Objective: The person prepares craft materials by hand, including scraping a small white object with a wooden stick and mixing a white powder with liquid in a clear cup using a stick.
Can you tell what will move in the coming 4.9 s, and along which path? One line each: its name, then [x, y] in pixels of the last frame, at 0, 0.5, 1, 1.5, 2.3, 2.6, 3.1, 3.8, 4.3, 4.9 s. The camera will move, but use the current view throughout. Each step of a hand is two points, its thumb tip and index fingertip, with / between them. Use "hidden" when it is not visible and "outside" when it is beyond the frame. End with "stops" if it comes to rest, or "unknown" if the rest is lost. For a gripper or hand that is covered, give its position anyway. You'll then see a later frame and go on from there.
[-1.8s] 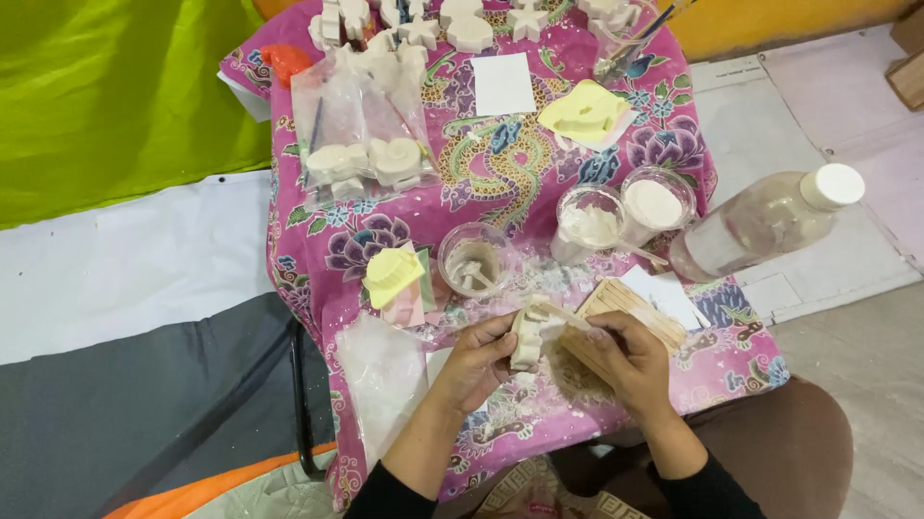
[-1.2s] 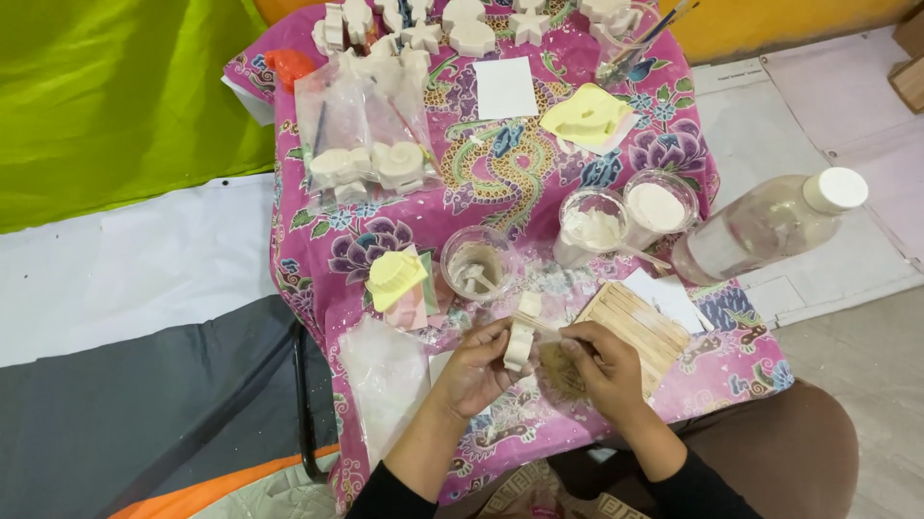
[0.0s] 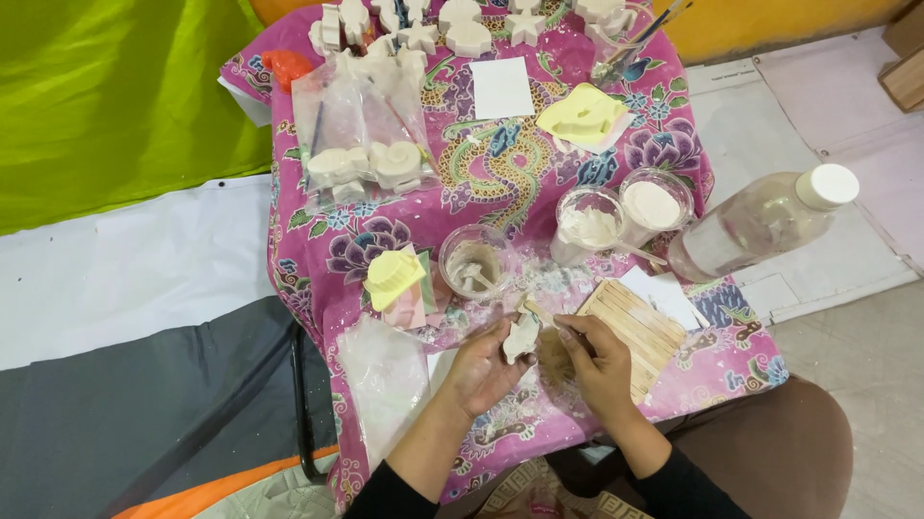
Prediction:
flat wooden scraping stick: [552, 321] [534, 341] [531, 340] [536, 330] [537, 328] [542, 320] [551, 317] [542, 327] [511, 368] [517, 345]
right hand: [563, 333]/[555, 319] [541, 357]/[537, 334] [552, 362]/[537, 336] [546, 350]/[541, 327] [553, 345]/[538, 327] [561, 337]/[545, 322] [568, 332]/[556, 317] [565, 358]/[548, 324] [539, 388]/[516, 365] [536, 359]/[524, 338]

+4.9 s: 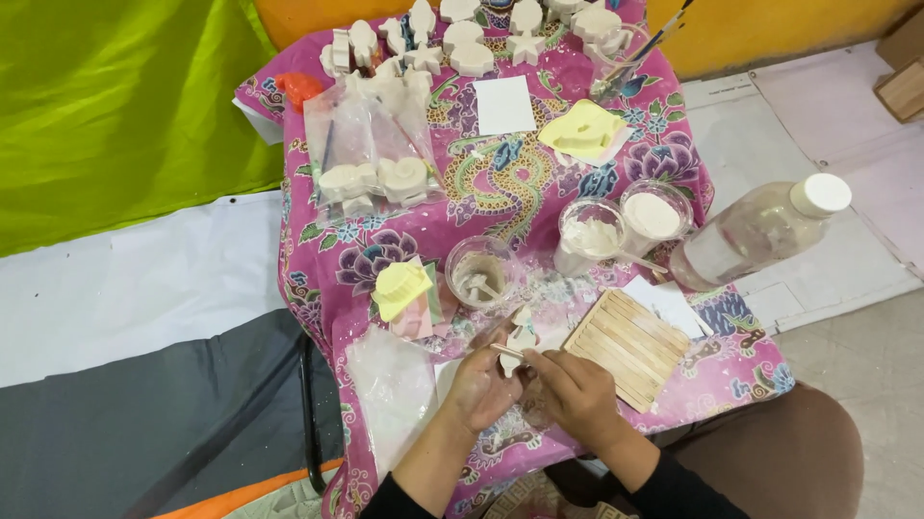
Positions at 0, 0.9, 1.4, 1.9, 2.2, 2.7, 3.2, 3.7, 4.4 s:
small white plaster figure: [515, 349] [527, 357] [521, 357] [524, 334] [531, 338] [531, 337] [535, 350] [526, 347] [514, 334]
flat wooden scraping stick: [521, 356] [556, 326] [537, 350] [543, 343] [556, 331] [546, 335] [574, 327] [560, 322] [524, 347]
left hand: [502, 335]/[517, 319] [515, 340]/[531, 318] [509, 340]/[519, 319] [522, 345]/[521, 307] [530, 353]/[531, 316] [530, 356]/[529, 314] [547, 367]/[532, 319] [500, 328]/[532, 330] [484, 323]/[512, 305]
right hand: [540, 369]/[528, 349] [572, 344]/[562, 326] [546, 367]/[543, 347] [564, 363]/[550, 342] [580, 351]/[566, 329] [564, 355]/[556, 335] [567, 346]/[560, 331] [553, 345]/[563, 307] [547, 378]/[531, 350]

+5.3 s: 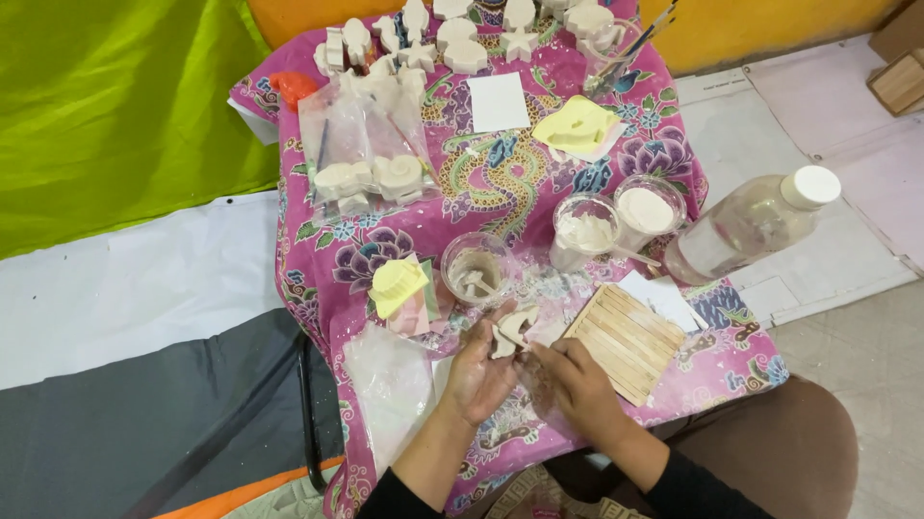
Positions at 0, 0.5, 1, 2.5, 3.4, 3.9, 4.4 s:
small white plaster figure: [513, 330] [514, 333] [534, 334] [516, 338] [537, 340] [512, 379] hidden
flat wooden scraping stick: [524, 343] [531, 340] [541, 349] [536, 366] [581, 325] [576, 326] [572, 327]
left hand: [487, 320]/[513, 303] [488, 321]/[516, 303] [545, 362]/[534, 309] [464, 318]/[517, 303] [531, 368]/[537, 308] [500, 390]/[488, 347] [343, 357]/[342, 350]
right hand: [540, 370]/[531, 345] [557, 370]/[542, 345] [567, 377]/[549, 348] [567, 389]/[542, 365] [594, 361]/[578, 325] [534, 396]/[505, 370] [374, 375]/[365, 362]

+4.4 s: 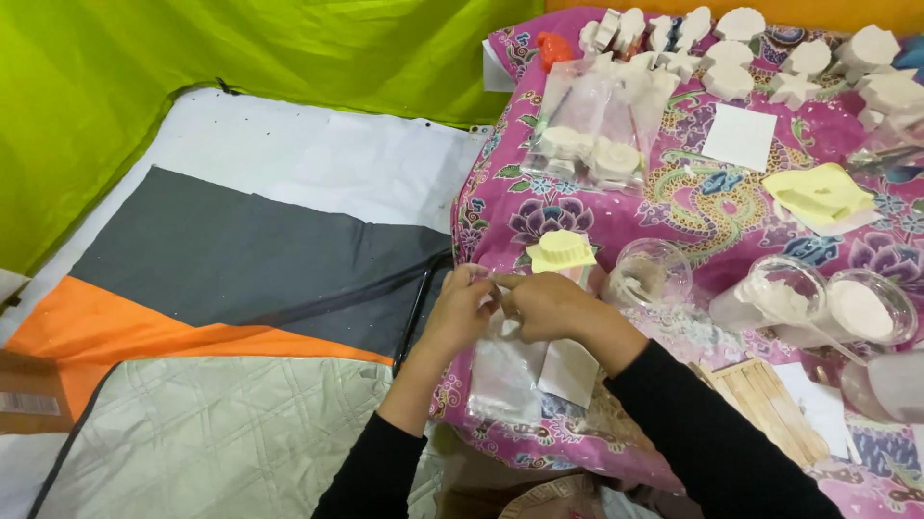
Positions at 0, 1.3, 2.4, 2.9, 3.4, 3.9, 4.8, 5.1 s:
small white plaster figure: hidden [739, 429] outside [812, 458] [808, 467] [805, 472] [794, 481] [764, 433]
clear plastic bag: [508, 360] [651, 397] [731, 462] [721, 465] [737, 475] [731, 465] [723, 446] [705, 385]
left hand: [494, 308]/[497, 301] [623, 399]/[602, 381] [693, 444]/[703, 437] [719, 458]/[728, 451] [737, 469]/[760, 451] [739, 452]/[753, 442] [780, 427]/[771, 414] [754, 431]/[727, 375]
right hand: [520, 337]/[515, 322] [757, 466]/[742, 422] outside/[884, 511] [787, 489]/[859, 421] [778, 492]/[817, 437] [781, 496]/[797, 455] [743, 468]/[751, 460] [775, 473]/[812, 470]

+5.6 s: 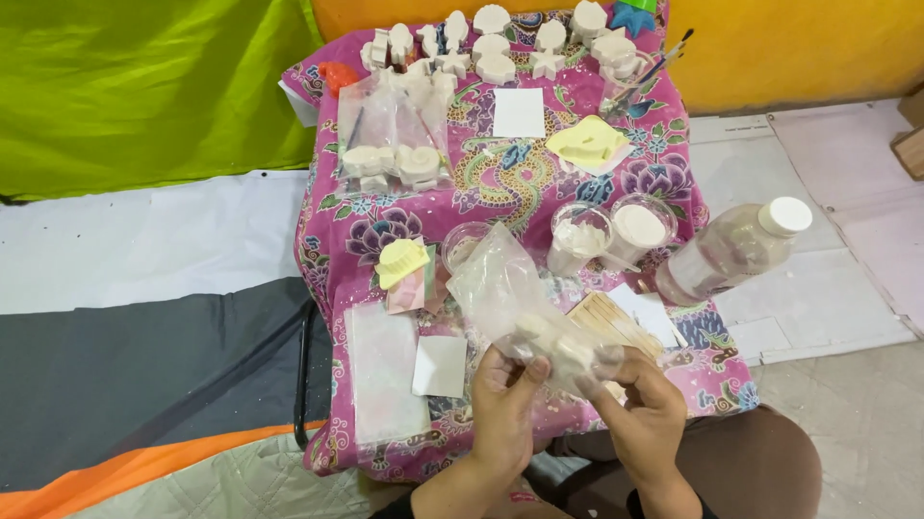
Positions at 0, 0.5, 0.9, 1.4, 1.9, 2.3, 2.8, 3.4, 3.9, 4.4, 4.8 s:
small white plaster figure: [557, 346] [548, 343] [529, 340] [518, 345] [507, 348] [516, 344] [540, 335] [523, 346] [493, 356] [481, 356] [502, 364]
clear plastic bag: [523, 307] [518, 339] [501, 325] [506, 332] [520, 334] [524, 325] [544, 339] [532, 353] [514, 360] [515, 346] [537, 357]
left hand: [546, 363]/[537, 350] [568, 384]/[544, 335] [529, 357]/[528, 343] [490, 354]/[505, 320] [501, 364]/[499, 336] [460, 352]/[477, 332] [502, 372]/[504, 375] [495, 374]/[499, 349] [475, 360]/[471, 352] [467, 363]/[467, 336] [495, 384]/[493, 351]
right hand: [583, 389]/[596, 379] [586, 370]/[591, 377] [589, 377]/[563, 366] [560, 333]/[575, 332] [544, 386]/[533, 329] [544, 373]/[554, 339] [570, 366]/[572, 341] [555, 375]/[558, 355] [563, 388]/[552, 383] [591, 349]/[590, 342] [547, 376]/[541, 367]

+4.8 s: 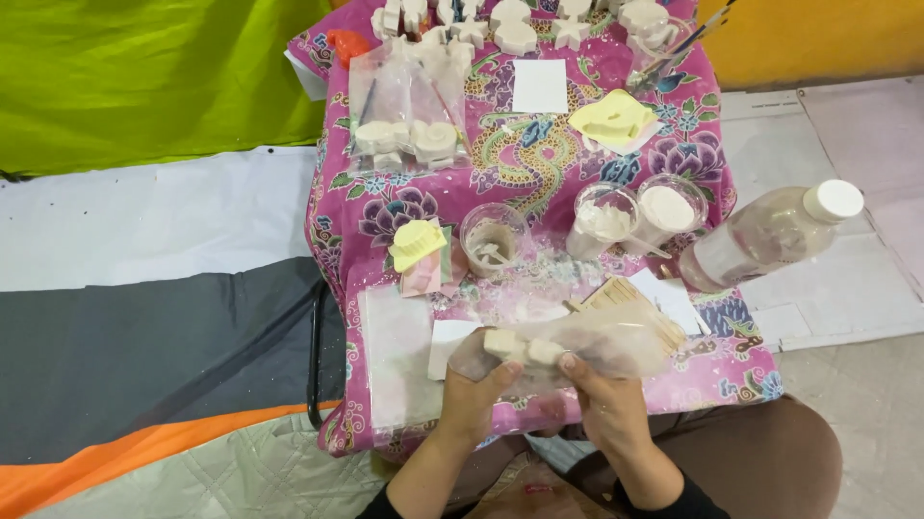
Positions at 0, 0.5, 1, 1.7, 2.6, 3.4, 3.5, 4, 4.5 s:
clear plastic bag: [560, 343] [545, 344] [567, 343] [559, 340] [549, 329] [568, 340] [567, 343] [555, 345] [542, 349]
right hand: [569, 363]/[563, 354] [555, 368]/[562, 345] [578, 355]/[580, 334] [569, 349]/[562, 329] [561, 317]/[583, 329] [567, 350]/[566, 347] [567, 356]/[574, 337] [560, 353]/[561, 371] [555, 366]/[559, 371]

